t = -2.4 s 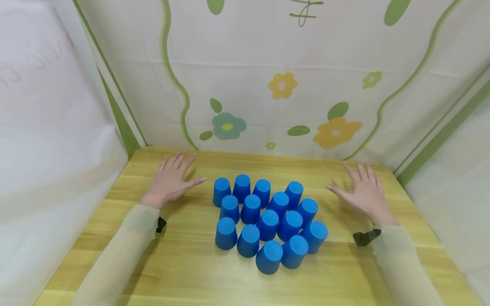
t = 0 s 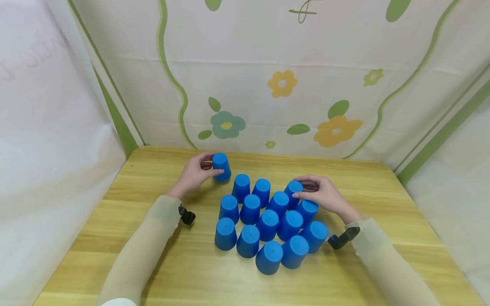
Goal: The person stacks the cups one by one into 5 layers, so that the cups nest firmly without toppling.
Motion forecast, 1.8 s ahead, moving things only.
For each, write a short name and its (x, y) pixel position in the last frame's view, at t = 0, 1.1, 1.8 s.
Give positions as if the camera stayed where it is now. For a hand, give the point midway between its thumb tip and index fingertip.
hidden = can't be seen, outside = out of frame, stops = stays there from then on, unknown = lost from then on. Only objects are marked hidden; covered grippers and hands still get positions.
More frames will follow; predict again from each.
blue plastic cup: (292, 194) (292, 180) (266, 154)
right hand: (296, 188) (298, 174) (270, 147)

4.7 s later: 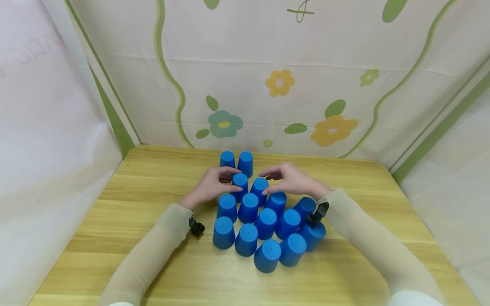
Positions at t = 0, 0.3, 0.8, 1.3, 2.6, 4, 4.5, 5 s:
blue plastic cup: (239, 187) (240, 186) (244, 179) (258, 162) (271, 150) (262, 165) stops
blue plastic cup: (259, 190) (259, 190) (263, 189) (271, 185) (275, 185) (275, 183) (286, 165) (282, 168)
left hand: (240, 181) (241, 180) (245, 171) (258, 154) (274, 142) (262, 159) stops
right hand: (261, 184) (258, 185) (265, 183) (276, 179) (279, 180) (280, 178) (291, 158) (285, 160)

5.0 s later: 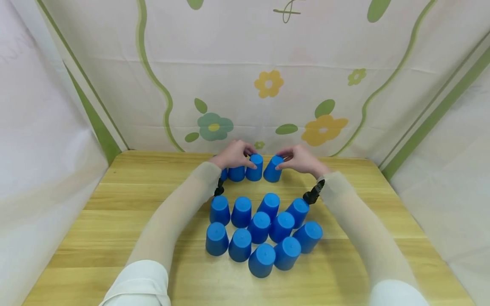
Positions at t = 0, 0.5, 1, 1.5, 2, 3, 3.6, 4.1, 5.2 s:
blue plastic cup: (297, 212) (297, 212) (297, 212) (297, 212) (297, 212) (300, 200) (298, 173) (290, 170) (291, 171)
blue plastic cup: (220, 210) (220, 210) (220, 210) (220, 210) (219, 211) (219, 211) (220, 211) hidden (212, 161)
left hand: (257, 160) (255, 155) (236, 150) (219, 192) (220, 207) stops
right hand: (277, 161) (278, 157) (294, 156) (302, 192) (299, 208) (306, 193) (302, 165) (295, 162) (296, 166)

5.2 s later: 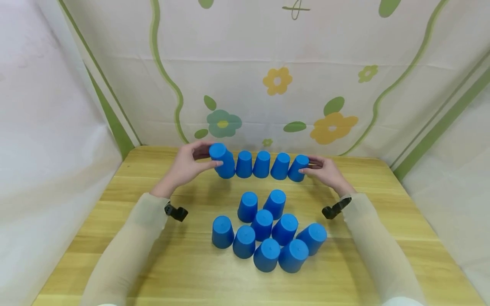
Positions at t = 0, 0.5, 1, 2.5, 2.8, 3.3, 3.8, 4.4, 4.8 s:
blue plastic cup: (220, 157) (231, 142) stops
blue plastic cup: (312, 238) (312, 238) (312, 238) (314, 229) (318, 216) (317, 190) (303, 164) (281, 150) (267, 146)
left hand: (217, 154) (229, 136) (234, 139) (230, 136) (224, 138) (229, 165) (243, 194) (249, 203) (249, 204)
right hand: (304, 164) (313, 165) (321, 185) (319, 226) (324, 214) (324, 188) (311, 162) (286, 146) (272, 142)

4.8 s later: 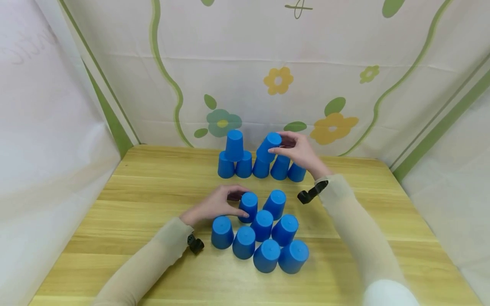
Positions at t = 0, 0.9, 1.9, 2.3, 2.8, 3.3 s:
blue plastic cup: (269, 147) (256, 146) stops
blue plastic cup: (247, 207) (247, 208) (249, 193) (262, 168) (286, 127) (289, 133)
left hand: (250, 205) (249, 205) (250, 189) (261, 165) (287, 122) (292, 127)
right hand: (272, 142) (258, 139) (276, 171) (279, 195) stops

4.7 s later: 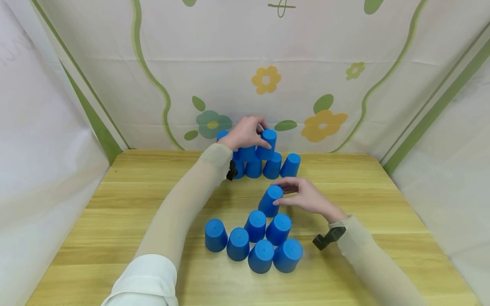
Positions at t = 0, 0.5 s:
blue plastic cup: (270, 201) (296, 148)
right hand: (274, 194) (304, 142)

